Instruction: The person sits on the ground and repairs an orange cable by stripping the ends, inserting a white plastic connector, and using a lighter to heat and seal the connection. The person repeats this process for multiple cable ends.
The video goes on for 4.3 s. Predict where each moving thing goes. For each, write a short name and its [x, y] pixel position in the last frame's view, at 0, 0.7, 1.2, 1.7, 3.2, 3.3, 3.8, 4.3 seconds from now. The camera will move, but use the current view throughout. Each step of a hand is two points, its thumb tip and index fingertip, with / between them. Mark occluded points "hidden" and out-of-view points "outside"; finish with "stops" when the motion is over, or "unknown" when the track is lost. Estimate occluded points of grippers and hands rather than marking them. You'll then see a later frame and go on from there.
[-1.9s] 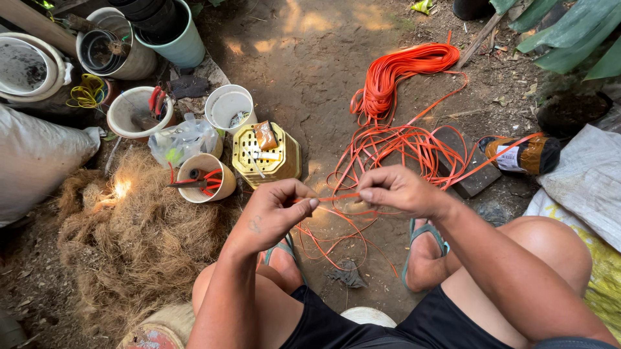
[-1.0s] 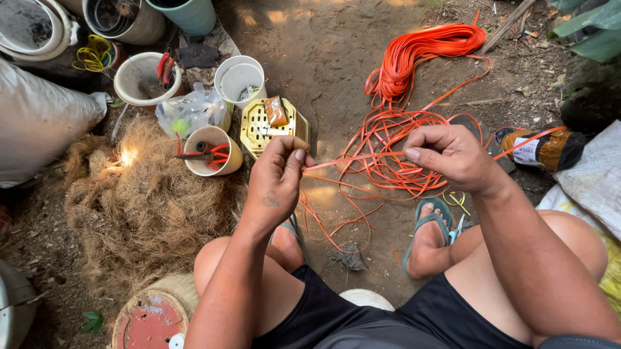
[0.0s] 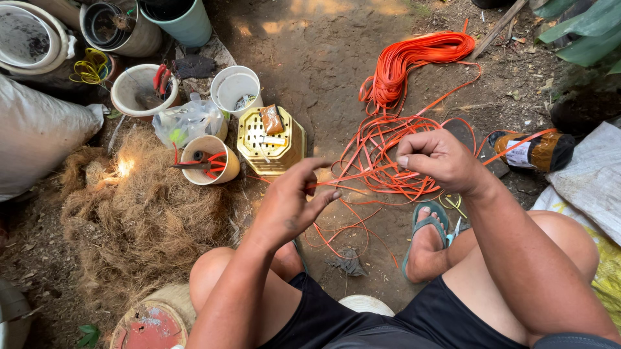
orange plastic strap piece: [359, 174] [369, 168] [389, 156] [367, 152] [354, 212] stops
left hand: [336, 196]/[327, 166] [317, 204]/[305, 206] [156, 224]/[157, 212] [288, 194]/[283, 186] [328, 234]/[330, 240] [326, 236]/[328, 242] [325, 235]/[325, 244] [326, 236]/[332, 237]
right hand: [401, 162]/[406, 169] [421, 142]/[419, 149] [426, 141]/[426, 151] [405, 140]/[404, 153] [379, 191]/[390, 195] [381, 192]/[390, 197] [380, 193]/[388, 199] [376, 193]/[385, 199]

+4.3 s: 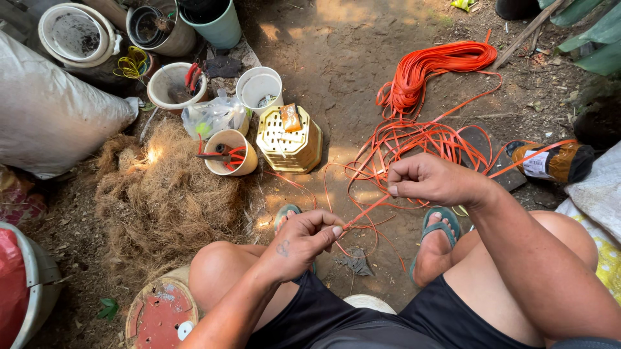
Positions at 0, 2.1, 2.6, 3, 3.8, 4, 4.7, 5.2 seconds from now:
orange plastic strap piece: [366, 210] hidden [254, 316] [283, 294] [273, 275] [297, 247] [255, 228] [275, 260]
orange plastic strap piece: hidden hidden hidden hidden hidden [375, 207] [365, 111] [449, 84]
left hand: [340, 230]/[345, 231] outside [231, 340]/[241, 333] outside [301, 185]/[309, 182] [291, 169]/[299, 170] [236, 145]/[244, 143] [289, 158]/[294, 155]

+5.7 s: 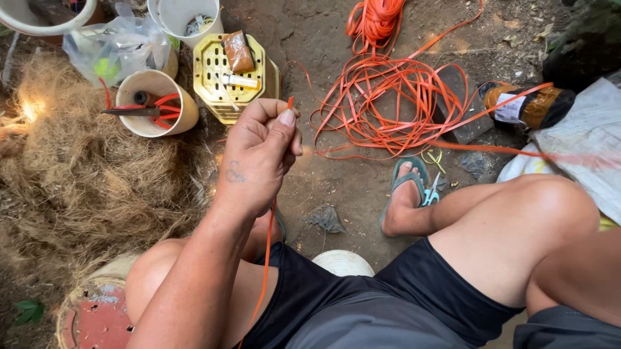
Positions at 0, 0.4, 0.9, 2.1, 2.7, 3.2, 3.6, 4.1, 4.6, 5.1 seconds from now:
orange plastic strap piece: [269, 242] [286, 233] [294, 230] [297, 229] [286, 233] [285, 237] [289, 250] [217, 222] [200, 219] [187, 209]
orange plastic strap piece: [524, 153] [433, 30] [335, 125] [338, 145] [365, 169] [347, 139] [333, 175] [236, 147] [235, 152] [226, 140]
left hand: [291, 115]/[297, 116] [320, 115]/[323, 119] [320, 125]/[327, 121] [335, 136]/[339, 140] [328, 142]/[333, 137] [332, 148]/[336, 144] [309, 136]/[311, 133] [208, 114]/[215, 116] [210, 126]/[221, 128] [174, 112]/[188, 122]
right hand: [589, 53]/[586, 50] [441, 72]/[440, 66] [351, 132]/[345, 132] [349, 150]/[342, 157] [361, 127]/[357, 126] [356, 138]/[354, 139] [338, 132]/[332, 130] [255, 78]/[250, 82] [255, 87]/[251, 79] [241, 100]/[248, 93]

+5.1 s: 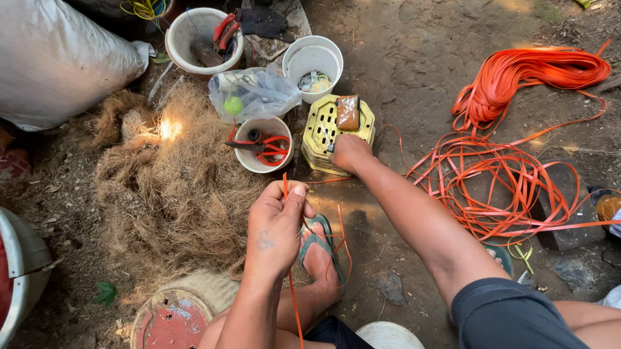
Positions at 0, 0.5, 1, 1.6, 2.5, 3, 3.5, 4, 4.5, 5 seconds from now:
orange plastic strap piece: [291, 283] [297, 280] [376, 288] [390, 283] [391, 286] stops
orange plastic strap piece: [340, 221] [331, 236] [402, 243] [429, 238] stops
amber lighter: [332, 147] [340, 136] [473, 162] [446, 185] [440, 185] stops
translucent white glue stick: [328, 158] [321, 130] [418, 145] stops
left hand: [300, 185]/[307, 194] [316, 178]/[321, 184] [436, 168]/[435, 164] [420, 148]/[425, 142] [425, 146]/[426, 136] [431, 149]/[431, 138] stops
right hand: [334, 156]/[341, 148] [327, 152]/[333, 150] [446, 185]/[446, 177] [471, 176]/[451, 179] [465, 169]/[443, 195] [464, 169]/[441, 196] [466, 169]/[441, 195] [467, 168]/[445, 195] [463, 170]/[441, 197] [461, 169]/[441, 195]

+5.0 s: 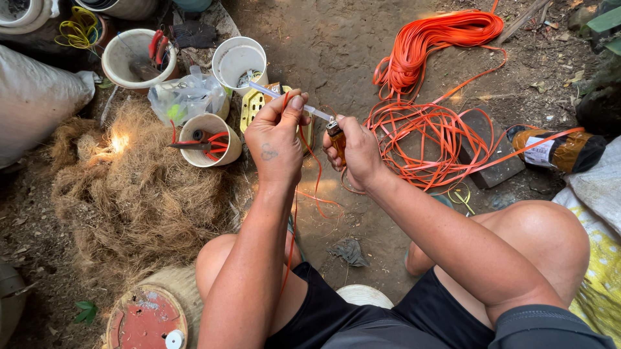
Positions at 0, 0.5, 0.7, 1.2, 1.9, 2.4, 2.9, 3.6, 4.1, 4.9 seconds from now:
orange plastic strap piece: [295, 228] [293, 228] [293, 236] [300, 246] [312, 245] [314, 246] [312, 248] [311, 248] [310, 248] [198, 247]
orange plastic strap piece: [319, 174] [317, 176] [313, 194] [315, 204] [327, 193] [332, 182] [324, 189] [322, 193] [320, 195] [141, 140]
amber lighter: [337, 139] [344, 129] [370, 111] [354, 137] [404, 108] [382, 141] [376, 148] [377, 144] [386, 131] [388, 155]
translucent white glue stick: [289, 101] [291, 105] [314, 124] [325, 130] [393, 90] [379, 126] [373, 135] [373, 131] [385, 118] [377, 148]
left hand: [298, 98]/[301, 91] [300, 103]/[303, 96] [323, 127]/[327, 123] [335, 137]/[338, 136] [342, 150]/[345, 143] [341, 153]/[343, 149] [339, 152]/[341, 149] [338, 154]/[341, 150] [339, 155]/[340, 150] [145, 152]/[148, 138]
right hand: [341, 117]/[330, 143] [354, 95]/[338, 122] [347, 126]/[350, 129] [338, 158]/[339, 158] [376, 117]/[380, 112] [357, 140]/[358, 132] [349, 145]/[352, 135] [352, 141]/[354, 132] [363, 125]/[366, 116] [387, 161]/[389, 158]

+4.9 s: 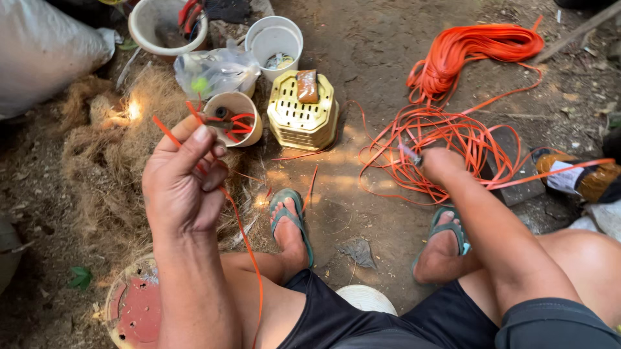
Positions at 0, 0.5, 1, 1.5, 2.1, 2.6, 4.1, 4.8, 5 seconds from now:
orange plastic strap piece: [244, 238] [240, 232] [240, 228] [266, 236] [317, 248] [355, 260] [417, 265] [418, 266] [411, 261]
orange plastic strap piece: [199, 116] [241, 165] [244, 163] [272, 167] [352, 136] [387, 170] [355, 177] stops
amber lighter: [418, 160] [305, 122] [316, 113] [318, 114] stops
translucent white glue stick: [408, 151] hidden hidden hidden hidden hidden [338, 138] stops
left hand: [202, 131]/[205, 116] [235, 130]/[234, 117] [243, 125]/[243, 113] [276, 135]/[272, 124] [350, 141]/[344, 132] [391, 156]/[380, 139] [392, 211]/[396, 212] [399, 213]/[398, 212] [401, 216]/[398, 216]
right hand: [416, 166]/[418, 163] [305, 131]/[308, 121] [311, 121]/[319, 108] [312, 108]/[315, 97] [354, 168]/[351, 142] [376, 212]/[372, 203] [458, 187]/[445, 184] [433, 205]/[435, 211] [423, 209]/[427, 213]

